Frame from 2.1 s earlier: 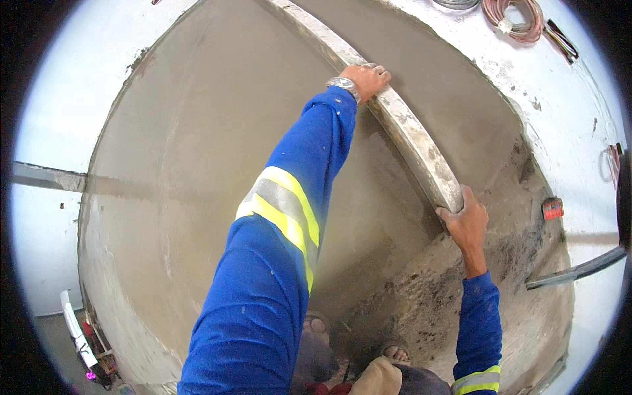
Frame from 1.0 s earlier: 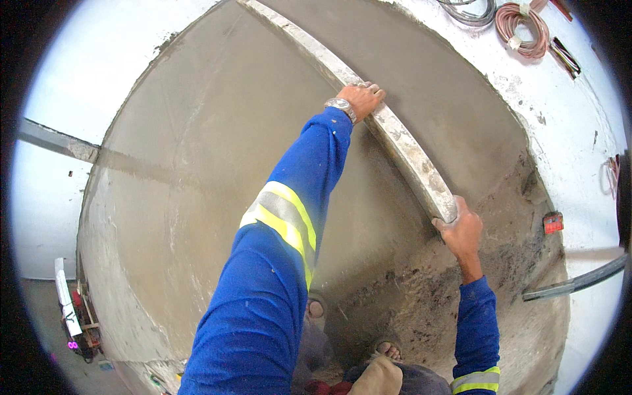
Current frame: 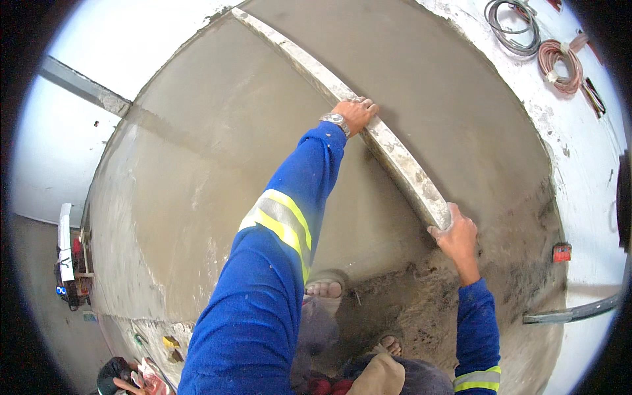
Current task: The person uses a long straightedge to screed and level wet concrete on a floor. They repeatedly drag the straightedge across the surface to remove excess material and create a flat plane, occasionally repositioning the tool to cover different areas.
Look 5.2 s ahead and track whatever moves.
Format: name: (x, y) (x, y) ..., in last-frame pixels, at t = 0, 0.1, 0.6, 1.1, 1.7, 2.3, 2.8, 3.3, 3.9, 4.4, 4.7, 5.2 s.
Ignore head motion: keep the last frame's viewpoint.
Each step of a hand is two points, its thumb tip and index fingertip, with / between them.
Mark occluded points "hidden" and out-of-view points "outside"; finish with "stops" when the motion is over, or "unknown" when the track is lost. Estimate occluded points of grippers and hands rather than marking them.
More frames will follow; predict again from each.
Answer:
long metal straightedge: (346, 99) (339, 100) (306, 109) (283, 124) (259, 152) (244, 184) (235, 209) (231, 220) (236, 245) (250, 265) (247, 256) (241, 209)
left hand: (359, 118)/(372, 110) (352, 120)/(365, 111) (322, 127)/(335, 117) (303, 142)/(315, 130) (278, 168)/(291, 152) (271, 196)/(280, 177) (273, 220)/(278, 200) (273, 230)/(275, 211) (281, 249)/(280, 230) (303, 256)/(299, 240) (300, 251)/(297, 237) (298, 219)/(297, 202)
right hand: (432, 230)/(449, 204) (427, 230)/(444, 203) (407, 229)/(422, 201) (398, 234)/(410, 203) (392, 242)/(398, 210) (395, 249)/(395, 218) (403, 252)/(399, 222) (414, 235)/(404, 207) (427, 223)/(412, 199) (431, 213)/(418, 192) (437, 208)/(422, 187) (438, 214)/(430, 189)

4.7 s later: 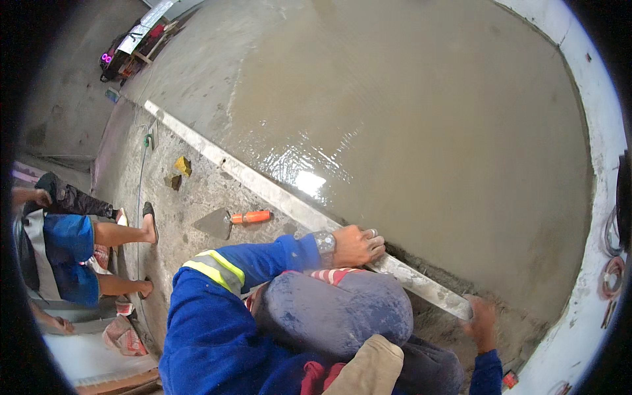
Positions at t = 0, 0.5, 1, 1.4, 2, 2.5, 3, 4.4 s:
long metal straightedge: (308, 216) (346, 183) (319, 163) (306, 181) (307, 182) (296, 198) (286, 205) (349, 239)
left hand: (367, 260)/(378, 248) (385, 238)/(400, 226) (330, 194)/(349, 177) (323, 217)/(340, 195) (324, 215)/(340, 198) (317, 222)/(330, 206) (301, 230)/(314, 213) (278, 230)/(283, 200)
right hand: (460, 322)/(467, 299) (456, 327)/(468, 305) (459, 326)/(468, 304) (472, 323)/(475, 300) (467, 324)/(469, 300) (473, 314)/(473, 292) (467, 307)/(465, 284) (451, 316)/(452, 300)

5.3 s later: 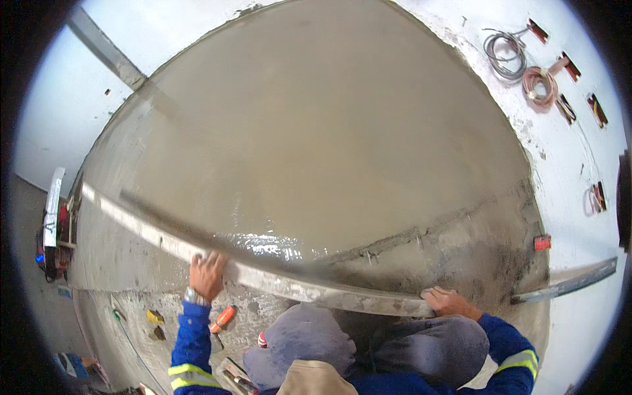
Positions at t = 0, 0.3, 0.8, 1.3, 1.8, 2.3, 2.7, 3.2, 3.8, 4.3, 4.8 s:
long metal straightedge: (242, 274) (268, 197) (353, 126) (387, 102) (400, 96) (407, 104) (425, 95) (431, 89) (459, 111) (464, 109) (450, 91)
left hand: (217, 270)/(224, 257) (240, 196)/(254, 176) (338, 120)/(354, 108) (376, 79)/(383, 75) (386, 79)/(402, 65) (421, 115)/(390, 119) (436, 105)/(413, 106) (448, 112)/(429, 110) (315, 213)/(316, 200) (337, 306)/(346, 271) (369, 284)/(381, 268)
right hand: (431, 308)/(426, 294) (425, 308)/(427, 289) (423, 301)/(438, 278) (427, 270)/(446, 249) (423, 221)/(434, 204) (434, 215)/(443, 195) (447, 206)/(465, 184) (456, 177)/(471, 156) (485, 180)/(495, 161) (493, 179)/(504, 161) (492, 177)/(506, 162)

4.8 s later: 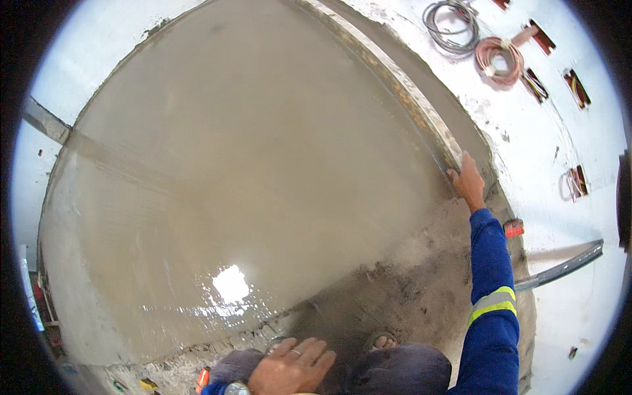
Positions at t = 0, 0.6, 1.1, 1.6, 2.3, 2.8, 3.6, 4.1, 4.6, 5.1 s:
long metal straightedge: (389, 71) (377, 57) (391, 60) (401, 71) (429, 83) (417, 63) (410, 46) (421, 51) (411, 50) (430, 62)
left hand: (324, 374)/(333, 353) (310, 312)/(299, 290) outside/(349, 394) (515, 315)/(505, 305) (502, 312)/(494, 300) (503, 306)/(495, 297) (512, 300)/(508, 287) (508, 301)/(505, 286) (502, 317)/(496, 307) (503, 324)/(491, 317)
right hand: (451, 172)/(466, 151) (449, 177)/(465, 158) (442, 182)/(452, 163) (446, 174)/(452, 161) (470, 159)/(478, 144) (469, 158)/(477, 143) (473, 149)/(477, 139) (477, 153)/(472, 147) (472, 152)/(478, 132) (479, 145)/(479, 117)

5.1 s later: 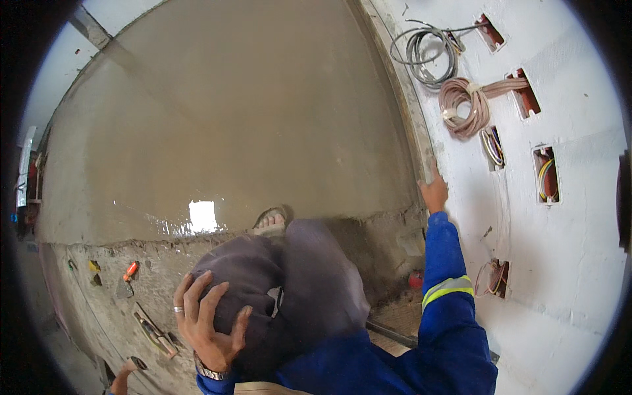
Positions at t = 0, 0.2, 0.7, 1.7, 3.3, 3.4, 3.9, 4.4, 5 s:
long metal straightedge: (405, 87) (410, 95) (410, 114) (404, 106) (390, 76) (389, 79) (386, 79) (385, 75) (379, 79)
left hand: (244, 310)/(221, 288) (244, 311)/(220, 289) (245, 311)/(221, 290) (242, 306)/(220, 285) (244, 304)/(225, 282) (245, 305)/(224, 284) (246, 304)/(222, 282) (253, 301)/(231, 280) (252, 303)/(230, 282)
right hand: (421, 184)/(434, 158) (420, 183)/(434, 158) (417, 183)/(431, 158) (413, 188)/(426, 161) (404, 178)/(415, 151) (403, 183)/(414, 155) (400, 184)/(410, 157) (397, 179)/(407, 151) (391, 186)/(402, 158)

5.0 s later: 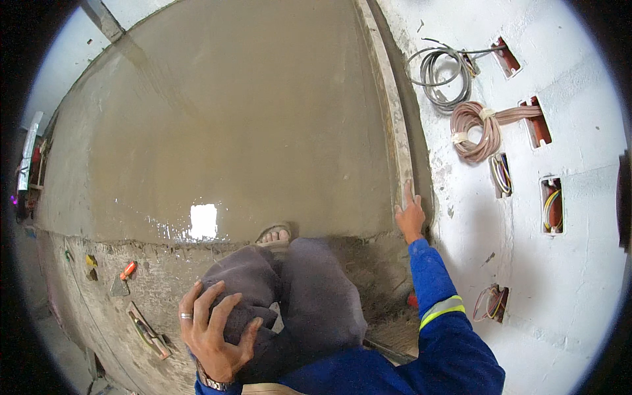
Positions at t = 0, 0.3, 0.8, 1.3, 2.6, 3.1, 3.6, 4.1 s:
long metal straightedge: (393, 97) (394, 96) (390, 93) (392, 90) (381, 91) (382, 89) (377, 95) (378, 96)
right hand: (398, 206)/(411, 178) (398, 204)/(410, 176) (397, 204)/(409, 176) (396, 200)/(408, 171) (388, 208)/(401, 179) (388, 200)/(399, 170) (385, 210)/(396, 181) (384, 207)/(395, 177)

